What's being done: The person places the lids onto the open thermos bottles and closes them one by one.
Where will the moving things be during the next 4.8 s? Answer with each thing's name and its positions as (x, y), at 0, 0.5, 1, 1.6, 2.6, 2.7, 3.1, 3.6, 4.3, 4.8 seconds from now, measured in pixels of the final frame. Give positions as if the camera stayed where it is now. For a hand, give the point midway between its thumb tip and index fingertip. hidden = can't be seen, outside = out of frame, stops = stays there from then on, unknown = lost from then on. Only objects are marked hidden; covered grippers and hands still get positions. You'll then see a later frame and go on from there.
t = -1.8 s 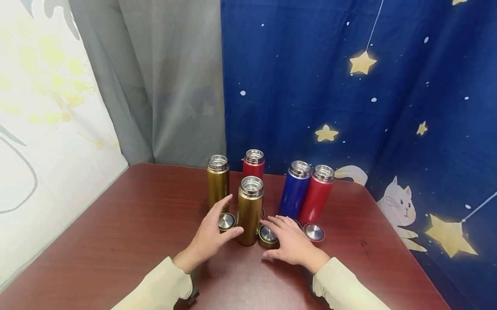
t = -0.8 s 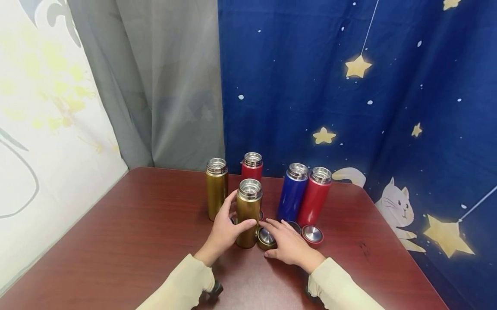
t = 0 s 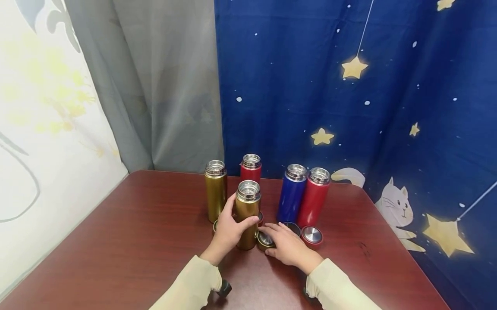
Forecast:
gold thermos lid with steel top: (266, 240) (266, 240) (268, 238) (271, 234) (272, 220) (272, 219) (272, 213) (272, 207) (270, 195) (262, 188)
right hand: (257, 240) (257, 241) (258, 239) (261, 236) (265, 221) (266, 220) (268, 214) (269, 208) (267, 195) (259, 188)

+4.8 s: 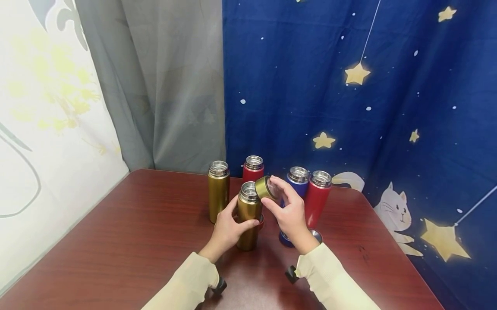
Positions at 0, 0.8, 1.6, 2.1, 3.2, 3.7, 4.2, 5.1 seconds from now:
gold thermos lid with steel top: (266, 189) (257, 185) (251, 188) stops
right hand: (263, 189) (253, 185) (245, 188) (246, 190) (240, 190) (242, 189) (237, 189) (249, 188)

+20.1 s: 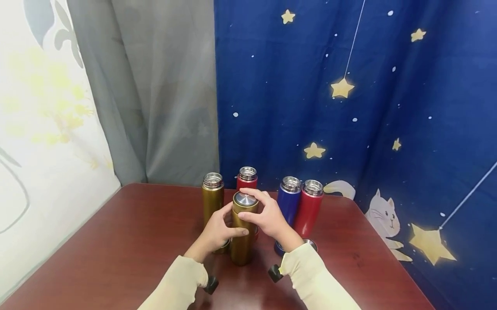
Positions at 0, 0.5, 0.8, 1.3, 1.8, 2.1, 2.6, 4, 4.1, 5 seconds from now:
gold thermos bottle: (242, 232) (242, 232) (242, 232) (241, 233) (243, 233) (241, 236) (231, 242) (184, 236) (181, 234) (158, 228)
gold thermos lid with steel top: (245, 202) (244, 203) (245, 203) (244, 204) (243, 205) (242, 207) (231, 211) (180, 204) (176, 203) (151, 197)
left hand: (242, 215) (243, 215) (243, 214) (242, 215) (240, 217) (239, 218) (228, 222) (178, 215) (174, 214) (149, 207)
right hand: (236, 202) (234, 202) (234, 202) (233, 203) (252, 200) (252, 203) (243, 214) (215, 240) stops

